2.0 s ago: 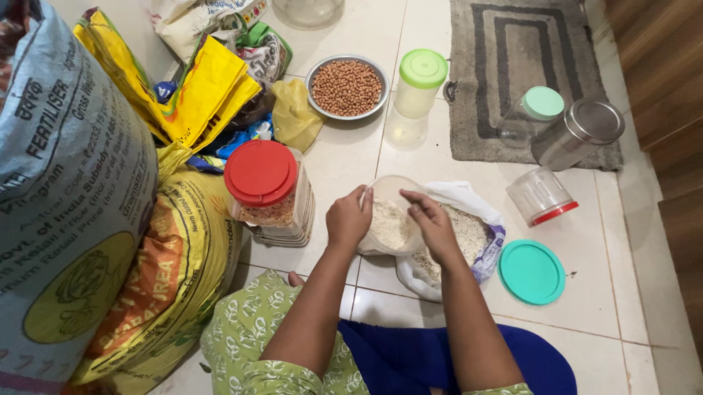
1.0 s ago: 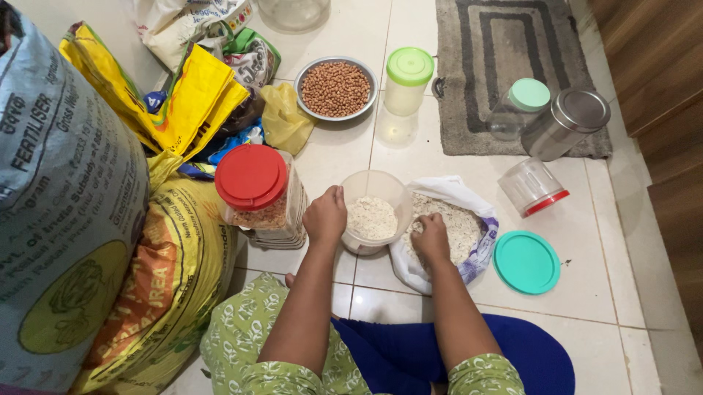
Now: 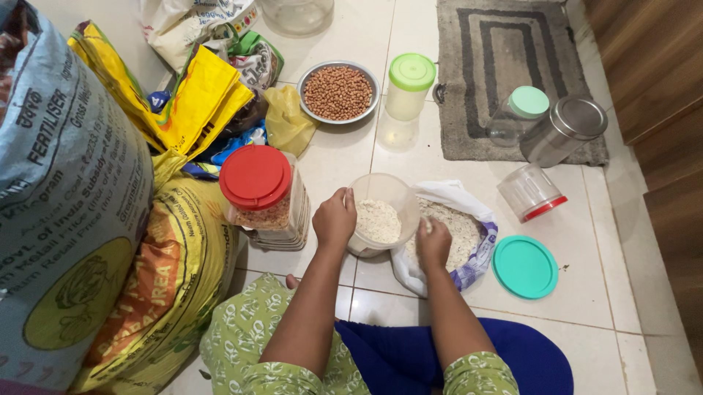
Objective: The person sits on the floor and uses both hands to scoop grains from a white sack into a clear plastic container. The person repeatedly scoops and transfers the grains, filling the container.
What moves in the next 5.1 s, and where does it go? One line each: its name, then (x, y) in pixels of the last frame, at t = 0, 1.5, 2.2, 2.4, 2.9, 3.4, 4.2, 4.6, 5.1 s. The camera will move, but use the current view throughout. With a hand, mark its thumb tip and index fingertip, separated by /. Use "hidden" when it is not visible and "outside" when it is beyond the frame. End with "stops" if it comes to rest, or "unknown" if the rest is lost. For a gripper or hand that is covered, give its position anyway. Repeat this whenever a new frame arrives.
clear round plastic container: (380, 215) (356, 190) stops
white and purple grain sack: (444, 237) (436, 239) (437, 238) (439, 240) (448, 217) (441, 238) (453, 223) (456, 231) (453, 240)
left hand: (349, 190)/(347, 194) (333, 191)/(323, 187) (412, 285)/(424, 279) (414, 284)/(420, 284) (414, 236)/(419, 227) (433, 284)/(421, 275) (418, 218)/(419, 210) (422, 225)/(427, 219) (428, 267)/(416, 276)
right hand: (422, 220)/(429, 217) (459, 249)/(458, 244) (468, 251)/(500, 237) (475, 255)/(490, 238) (496, 224)/(507, 201) (480, 243)/(484, 232) (445, 257)/(439, 241) (450, 269)/(440, 257) (451, 306)/(451, 282)

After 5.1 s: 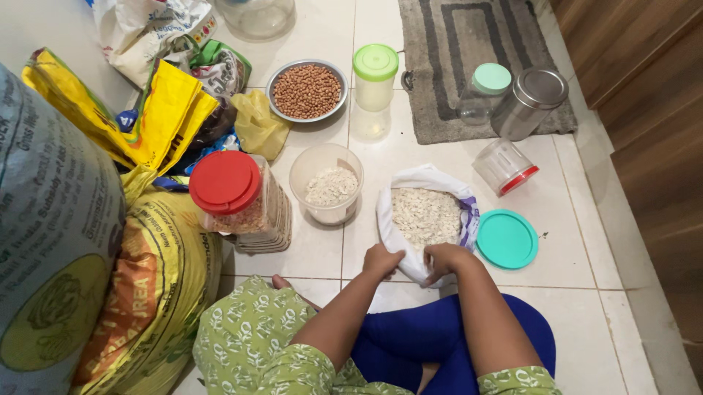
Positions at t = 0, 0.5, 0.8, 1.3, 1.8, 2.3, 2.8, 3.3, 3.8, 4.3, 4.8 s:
white and purple grain sack: (426, 223) (419, 202) (420, 202) (416, 213) (416, 216) (417, 221) stops
left hand: (405, 251)/(395, 262) (387, 205)/(399, 201) (375, 208)/(394, 215) (401, 221)/(403, 220) (401, 234)/(398, 226) (393, 246)/(386, 226) (403, 250)/(395, 253) (400, 235)/(396, 232) (403, 229)/(404, 225) (398, 231)/(398, 229) (394, 234)/(398, 231)
right hand: (431, 287)/(429, 263) (442, 225)/(438, 216) (448, 218)/(443, 205) (423, 262)/(408, 254) (433, 258)/(421, 252) (419, 271)/(410, 255) (418, 247)/(407, 241) (421, 234)/(412, 227) (419, 218)/(414, 223) (411, 226)/(412, 224) (431, 218)/(432, 213)

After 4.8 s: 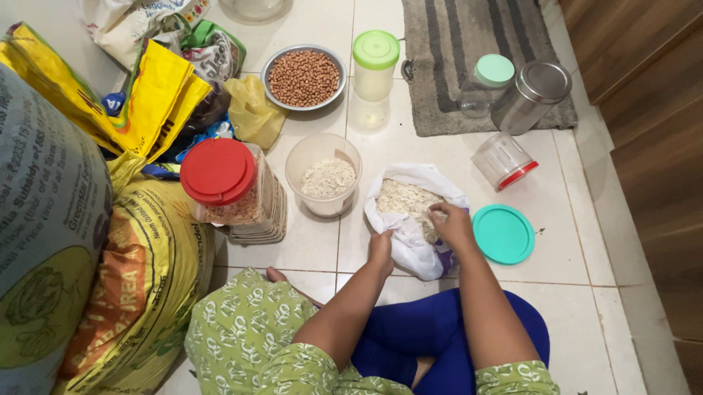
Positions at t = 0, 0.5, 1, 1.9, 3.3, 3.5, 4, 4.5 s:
white and purple grain sack: (416, 219) (413, 218) (414, 219) (415, 219) (410, 230) (410, 230) (414, 239) (409, 238)
left hand: (392, 229)/(395, 226) (387, 226)/(392, 221) (410, 229)/(405, 226) (409, 232)/(408, 226) (370, 253)/(350, 244) (397, 251)/(395, 221) (395, 264)/(399, 265) (376, 249)/(375, 224)
right hand: (430, 214)/(432, 209) (404, 227)/(406, 221) (410, 227)/(409, 221) (407, 224)/(407, 226) (429, 237)/(423, 234) (427, 240)/(423, 236) (430, 241)/(427, 236) (402, 250)/(417, 208)

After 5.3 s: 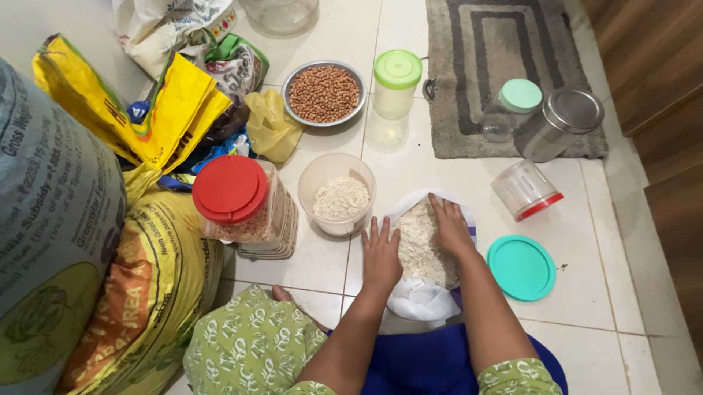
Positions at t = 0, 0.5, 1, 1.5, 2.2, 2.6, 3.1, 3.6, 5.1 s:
clear round plastic container: (337, 194) (337, 194) (337, 194) (357, 203) (368, 219) (369, 218) (357, 218) (366, 227) (366, 227)
left hand: (391, 257)/(396, 230) (394, 237)/(395, 214) (336, 245)/(294, 204) (338, 244)/(323, 224) (343, 258)/(345, 220) (356, 255)/(346, 196) (323, 209)/(311, 185) (333, 205)/(327, 204) (328, 204)/(325, 206)
right hand: (441, 235)/(433, 197) (405, 254)/(413, 215) (420, 247)/(410, 228) (418, 227)/(421, 218) (399, 206)/(397, 193) (413, 216)/(411, 205) (402, 263)/(407, 221) (416, 240)/(420, 225) (396, 254)/(408, 217)

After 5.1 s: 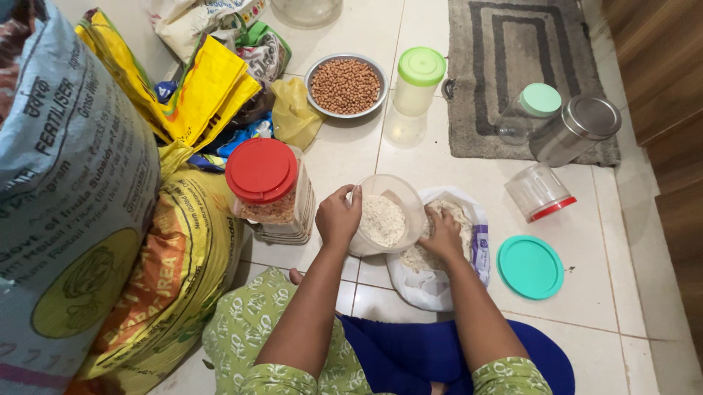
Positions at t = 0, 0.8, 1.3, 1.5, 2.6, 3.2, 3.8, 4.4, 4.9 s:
left hand: (358, 188)/(353, 190) (359, 188)/(354, 190) (369, 191)/(363, 191) (372, 191)/(366, 193) (363, 189)/(357, 191) (368, 190)/(361, 191) (376, 194)/(367, 192) (362, 188)/(355, 190) (360, 187)/(354, 191)
right hand: (414, 243)/(427, 208) (428, 227)/(436, 214) (447, 206)/(447, 200) (430, 201)/(429, 195) (424, 248)/(433, 221) (442, 222)/(449, 213) (416, 213)/(413, 202) (407, 253)/(418, 220) (418, 247)/(417, 221)

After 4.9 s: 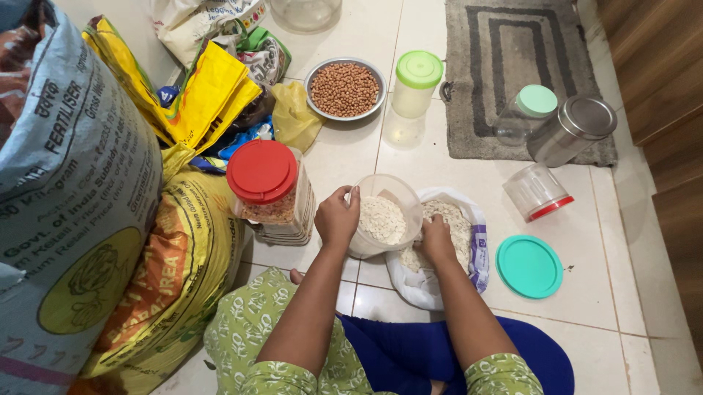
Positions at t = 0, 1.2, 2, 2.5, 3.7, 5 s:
left hand: (357, 188)/(351, 192) (373, 194)/(366, 194) (350, 189)/(345, 191) (350, 189)/(345, 192) (369, 196)/(362, 194) (366, 190)/(358, 192)
right hand: (416, 248)/(414, 221) (397, 216)/(398, 196) (405, 252)/(407, 221) (410, 238)/(414, 219) (420, 211)/(423, 201) (411, 257)/(428, 222)

